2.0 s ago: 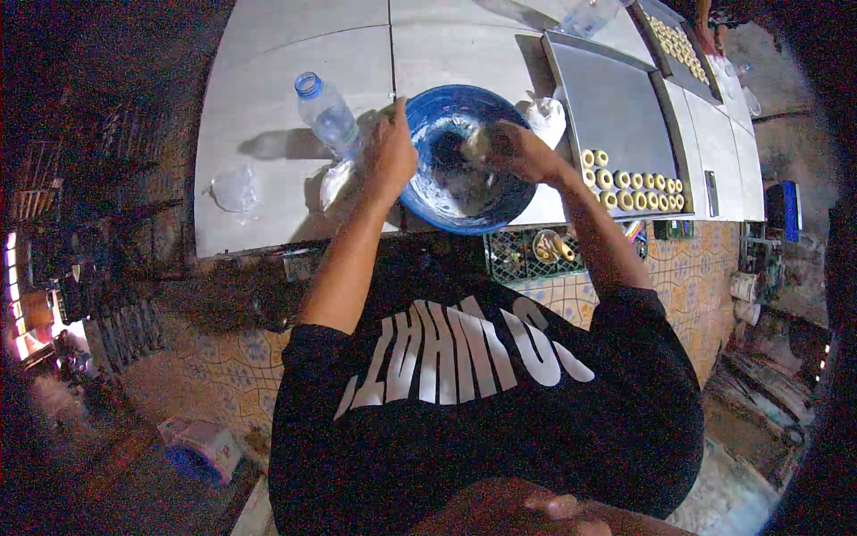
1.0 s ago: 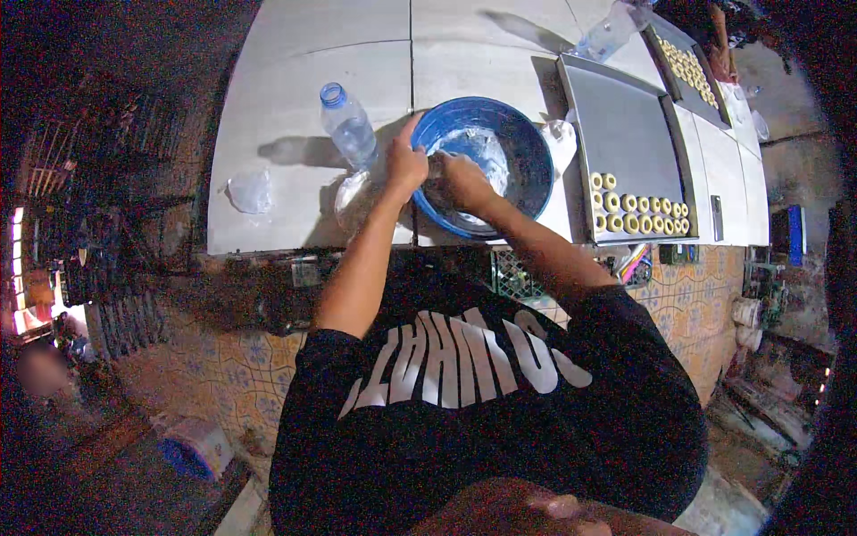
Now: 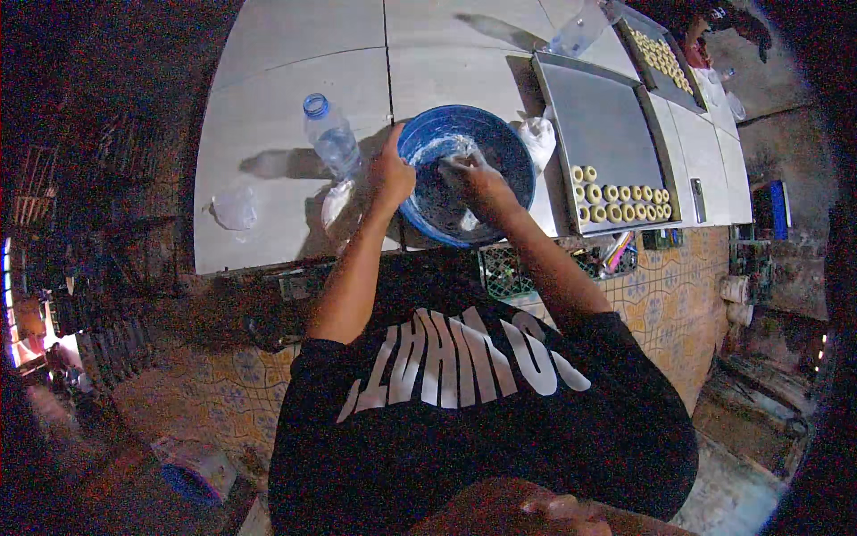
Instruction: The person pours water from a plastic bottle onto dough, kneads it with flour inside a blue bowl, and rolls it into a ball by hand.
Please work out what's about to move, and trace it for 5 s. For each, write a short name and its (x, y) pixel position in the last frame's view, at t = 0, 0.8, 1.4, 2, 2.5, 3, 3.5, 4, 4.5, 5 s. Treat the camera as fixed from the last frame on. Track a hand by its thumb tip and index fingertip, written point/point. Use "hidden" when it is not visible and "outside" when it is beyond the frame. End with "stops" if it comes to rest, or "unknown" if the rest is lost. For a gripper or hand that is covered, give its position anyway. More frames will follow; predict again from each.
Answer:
blue plastic bowl: (463, 176) (461, 164) (455, 157) (449, 152) (450, 158) stops
lump of dough: (458, 169) (466, 133) (456, 123) (462, 156) (482, 171) (463, 151) (462, 147) (466, 162) (484, 147) (472, 167)
left hand: (399, 163)/(402, 121) (401, 164)/(389, 121) (403, 160)/(381, 123) (395, 166)/(377, 127) (393, 159)/(375, 118) (395, 161)/(378, 121) (396, 164)/(378, 122) (391, 158)/(377, 118) (395, 157)/(379, 117) (399, 164)/(382, 124)
right hand: (456, 181)/(452, 153) (458, 134)/(477, 133) (457, 135)/(455, 127) (456, 160)/(461, 149) (484, 167)/(491, 161) (458, 155)/(453, 141) (446, 135)/(459, 142) (461, 176)/(464, 156) (480, 155)/(480, 149) (475, 170)/(473, 153)

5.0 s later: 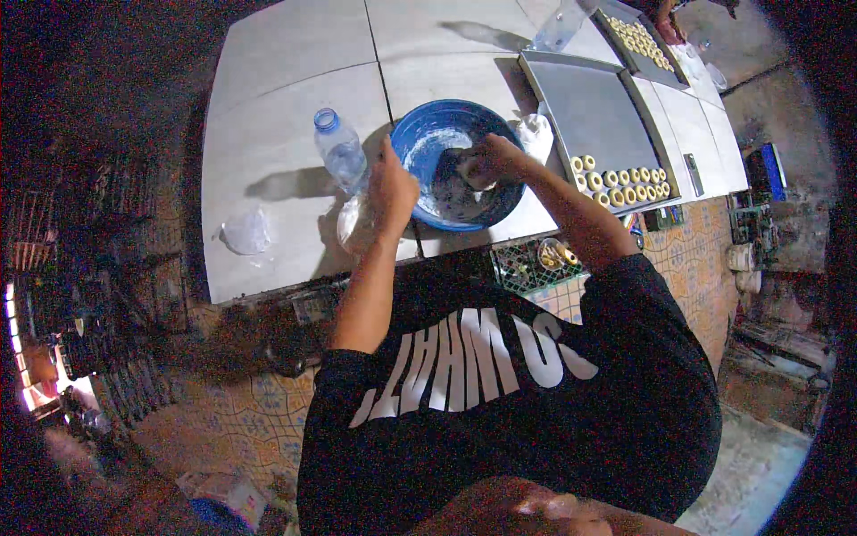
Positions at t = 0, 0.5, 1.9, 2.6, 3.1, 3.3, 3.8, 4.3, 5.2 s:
blue plastic bowl: (455, 165) (464, 170) (442, 192) (439, 187) (447, 172) (449, 176) (445, 175) (439, 179) (453, 187)
lump of dough: (474, 170) (467, 183) (472, 199) (456, 220) (461, 190) (441, 197) (450, 213) (456, 213) (434, 175)
left hand: (405, 173)/(385, 136) (409, 167)/(400, 127) (486, 201)/(488, 182) (446, 230)/(460, 216) (459, 199)/(461, 175) (434, 215)/(447, 192) (453, 223)/(453, 186) (459, 217)/(458, 179) (408, 142)/(441, 142)
right hand: (478, 172)/(474, 157) (484, 182)/(479, 176) (509, 171)/(513, 161) (503, 171)/(510, 163) (507, 177)/(519, 156) (504, 175)/(514, 154) (503, 167)/(512, 145) (501, 161)/(506, 145) (505, 179)/(513, 149)

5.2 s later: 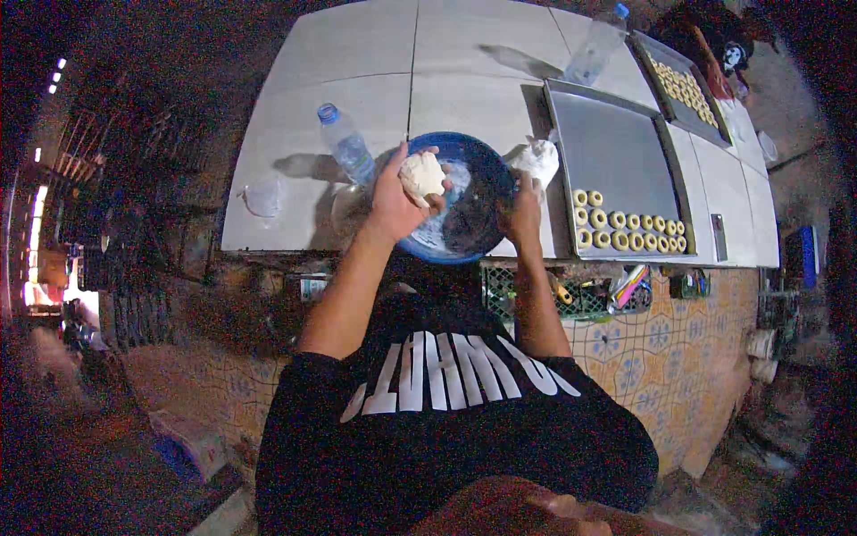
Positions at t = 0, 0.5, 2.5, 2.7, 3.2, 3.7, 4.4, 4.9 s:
lump of dough: (422, 178) (425, 187) (454, 179) (458, 195) (476, 200) (473, 182) (499, 216) (497, 193)
left hand: (403, 145)/(434, 149) (433, 154)/(437, 178) (464, 198)/(454, 174) (463, 222)/(461, 185) (480, 232)/(480, 184) (499, 185)/(485, 183) (504, 235)/(512, 218) (458, 174)/(452, 174)
right hand: (502, 200)/(514, 172) (459, 186)/(461, 177) (519, 170)/(484, 156) (469, 171)/(473, 166) (518, 164)/(482, 172) (544, 181)/(484, 166) (516, 193)/(505, 190) (508, 158)/(504, 168)

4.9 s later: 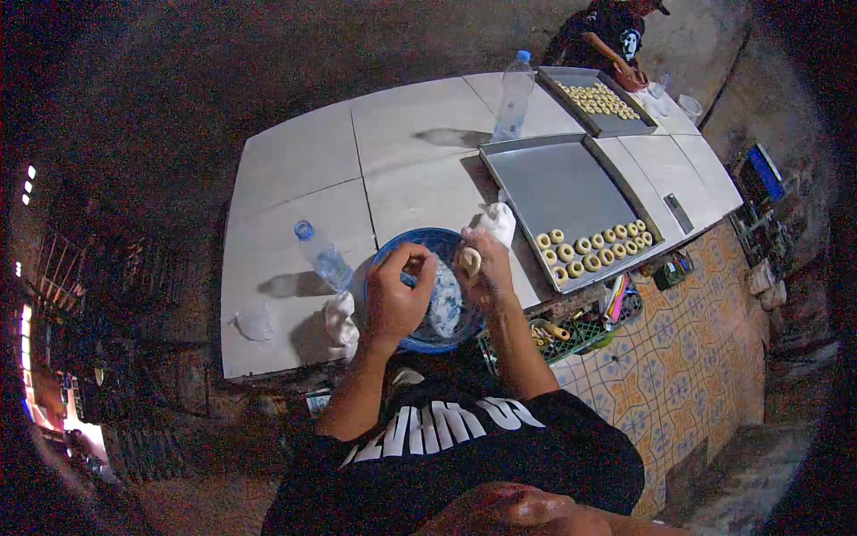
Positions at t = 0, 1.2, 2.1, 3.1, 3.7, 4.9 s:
lump of dough: (469, 263) (412, 251) (460, 261) (394, 264) (401, 245) (403, 261)
left hand: (430, 257)/(425, 258) (414, 222)/(416, 227) (446, 274)/(428, 242) (423, 255)/(403, 252) (428, 238)/(409, 238) (431, 276)/(413, 240)
right hand: (468, 229)/(467, 239) (522, 236)/(487, 240) (483, 231)/(462, 237) (495, 223)/(417, 225) (457, 225)/(421, 237) (454, 225)/(398, 247)

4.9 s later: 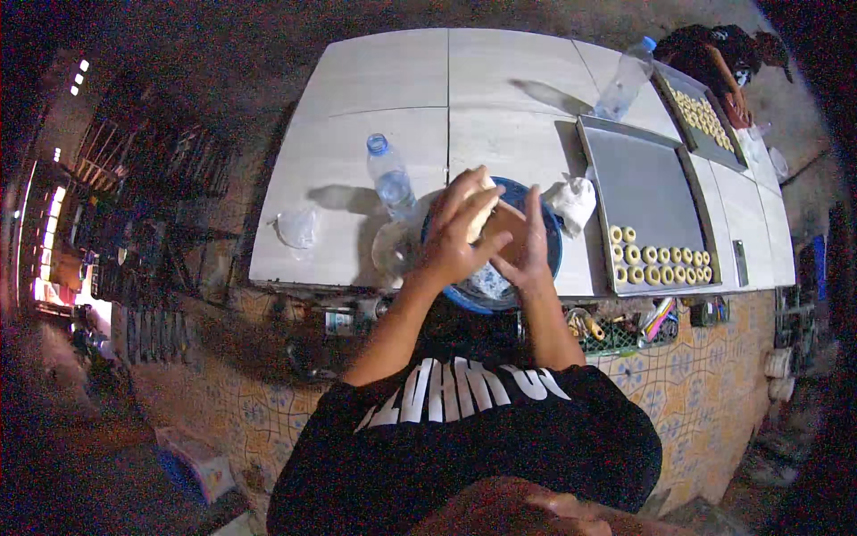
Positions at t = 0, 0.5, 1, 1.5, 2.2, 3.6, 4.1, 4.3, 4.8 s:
lump of dough: (479, 208) (453, 191) (518, 221) (539, 219) (456, 194) (493, 216) (482, 220) (484, 214) (481, 202)
left hand: (504, 232)/(497, 188) (483, 171)/(460, 188) (507, 239)/(511, 218) (509, 227)/(499, 200) (493, 184)/(470, 200) (524, 228)/(514, 202) (462, 157)/(478, 194) (445, 160)/(467, 183) (500, 197)/(488, 189)
right hand: (541, 187)/(476, 190) (525, 194)/(472, 210) (528, 190)/(514, 185) (543, 193)/(535, 210) (563, 203)/(482, 203) (541, 204)/(499, 204) (487, 232)/(479, 223) (497, 235)/(486, 216) (551, 211)/(511, 193)

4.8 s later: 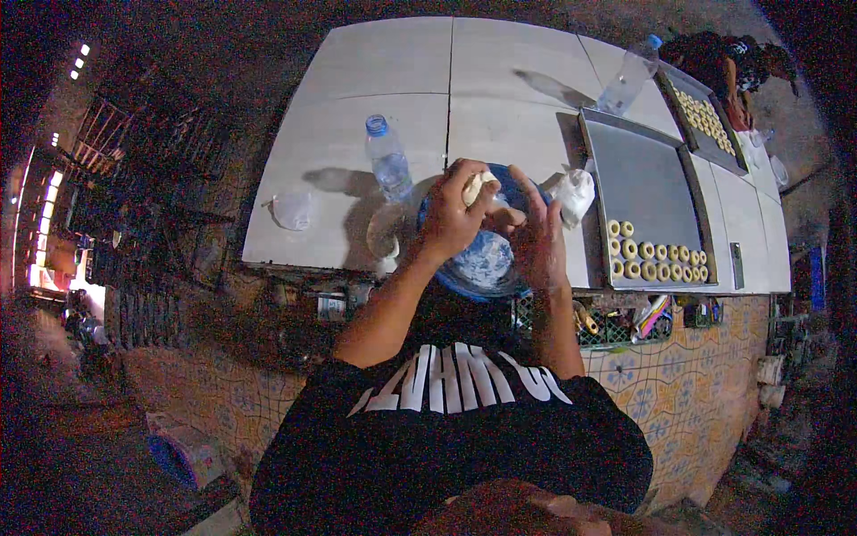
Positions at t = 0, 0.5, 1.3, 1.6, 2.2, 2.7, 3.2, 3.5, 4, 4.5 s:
lump of dough: (478, 188) (476, 199) (527, 216) (489, 193) (426, 177) (449, 202) (523, 210) (508, 207) (533, 219) (510, 207)
left hand: (497, 184)/(485, 175) (484, 180)/(491, 191) (494, 217)/(503, 203) (511, 212)/(500, 171) (381, 148)/(413, 156) (438, 167)/(454, 177) (509, 227)/(518, 214) (485, 204)/(490, 201) (477, 205)/(480, 207) (528, 213)/(531, 188)
right hand: (548, 198)/(508, 179) (482, 230)/(513, 167) (503, 206)/(518, 209) (538, 205)/(498, 180) (578, 226)/(542, 197) (474, 236)/(486, 190) (542, 189)/(512, 181) (523, 192)/(503, 187) (554, 202)/(534, 203) (573, 198)/(506, 176)

